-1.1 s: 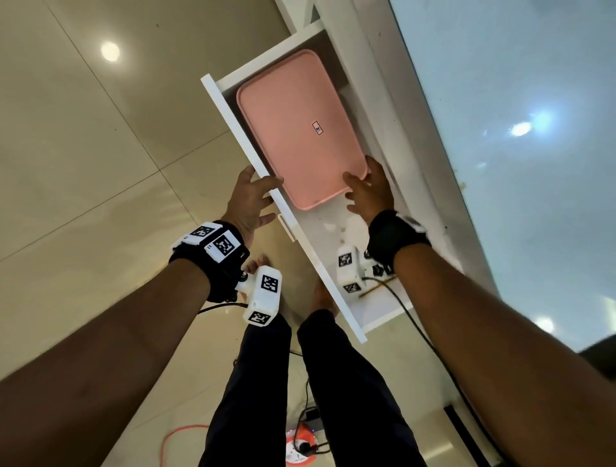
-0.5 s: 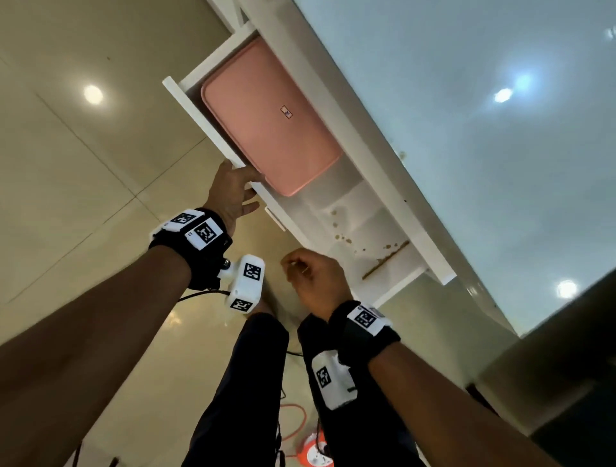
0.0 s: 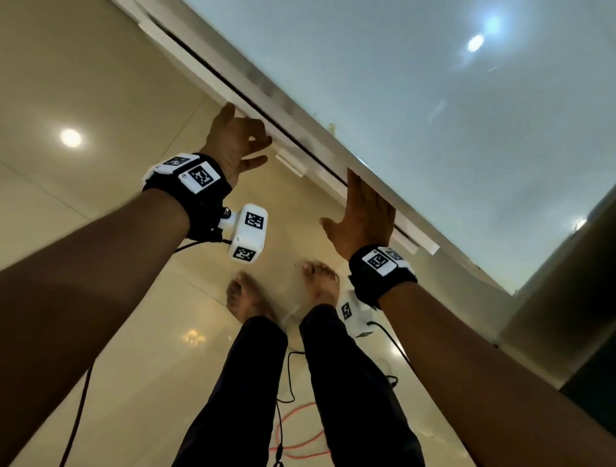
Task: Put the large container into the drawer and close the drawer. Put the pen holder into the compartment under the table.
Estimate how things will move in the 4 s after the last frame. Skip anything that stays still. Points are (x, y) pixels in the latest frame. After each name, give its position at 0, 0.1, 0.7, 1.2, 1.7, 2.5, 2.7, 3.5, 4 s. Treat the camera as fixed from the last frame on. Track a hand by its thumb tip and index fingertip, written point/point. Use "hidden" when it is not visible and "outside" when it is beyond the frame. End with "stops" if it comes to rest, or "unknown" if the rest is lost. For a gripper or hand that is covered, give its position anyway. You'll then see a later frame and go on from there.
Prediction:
white drawer: (292, 159) (298, 152) (298, 147) stops
left hand: (264, 137)/(239, 108) (271, 130)/(264, 99) (250, 134)/(252, 97) outside outside outside outside outside (166, 13)/outside
right hand: (323, 220)/(351, 171) (337, 218)/(352, 174) (320, 204)/(330, 176) (274, 61)/outside outside outside (75, 65)/(99, 8) (169, 72)/(183, 11) (187, 75)/(185, 10)

